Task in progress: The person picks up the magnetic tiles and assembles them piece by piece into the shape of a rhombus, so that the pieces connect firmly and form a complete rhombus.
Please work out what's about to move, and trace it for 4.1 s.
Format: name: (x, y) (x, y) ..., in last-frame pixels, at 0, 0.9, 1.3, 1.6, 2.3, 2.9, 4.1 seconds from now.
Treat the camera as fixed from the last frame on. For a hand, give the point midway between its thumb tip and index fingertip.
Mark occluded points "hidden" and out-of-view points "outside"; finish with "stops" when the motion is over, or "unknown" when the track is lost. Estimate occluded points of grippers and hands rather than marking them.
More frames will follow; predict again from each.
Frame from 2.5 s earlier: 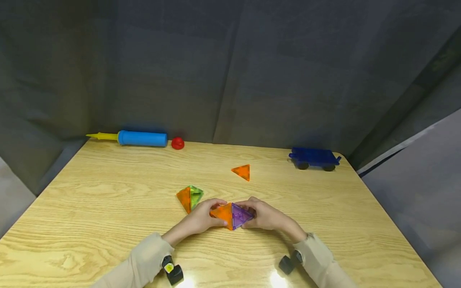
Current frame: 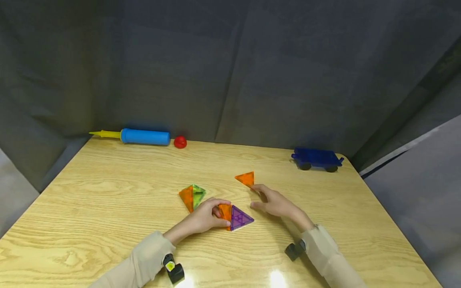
orange triangular magnetic tile: (247, 178) (249, 188) (249, 188) (249, 188) (250, 188) (252, 193) (246, 205)
left hand: (238, 210) (238, 211) (238, 211) (238, 211) (237, 210) (235, 206) (233, 202)
right hand: (257, 193) (263, 196) (262, 186) (259, 184) (258, 186) (261, 189) (255, 200)

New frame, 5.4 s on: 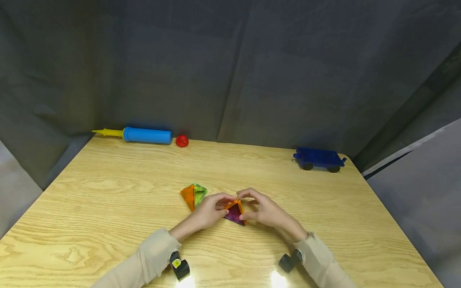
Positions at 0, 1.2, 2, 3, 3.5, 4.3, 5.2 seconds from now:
orange triangular magnetic tile: (231, 205) (234, 202) (235, 201) (235, 201) (234, 194) (230, 190) hidden
purple triangular magnetic tile: (234, 214) (231, 209) (230, 211) (230, 210) (230, 203) (227, 198) hidden
orange triangular magnetic tile: (241, 210) (238, 213) (238, 213) (238, 212) (237, 204) (233, 202) (229, 200)
green and orange magnetic tile pyramid: (193, 194) (193, 194) (196, 196) (200, 198) (206, 198) (217, 198) (216, 199)
left hand: (239, 203) (242, 202) (215, 181) (208, 193) (216, 192) (226, 194) (226, 194)
right hand: (244, 205) (247, 208) (244, 206) (245, 207) (244, 199) (241, 196) (234, 192)

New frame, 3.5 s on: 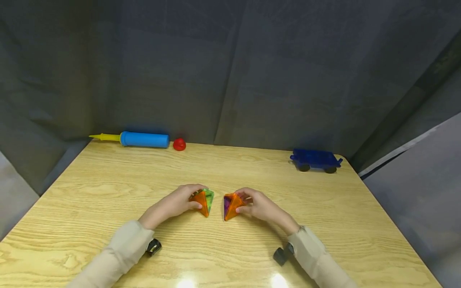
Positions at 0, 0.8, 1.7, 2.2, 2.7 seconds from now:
orange triangular magnetic tile: (234, 206) (231, 204) (227, 202) (228, 196) (231, 189)
green and orange magnetic tile pyramid: (204, 201) (214, 201) (214, 201) (216, 196) (220, 189)
left hand: (213, 195) (223, 197) (223, 196) (225, 191) (227, 184)
right hand: (241, 201) (238, 198) (231, 194) (233, 189) (236, 182)

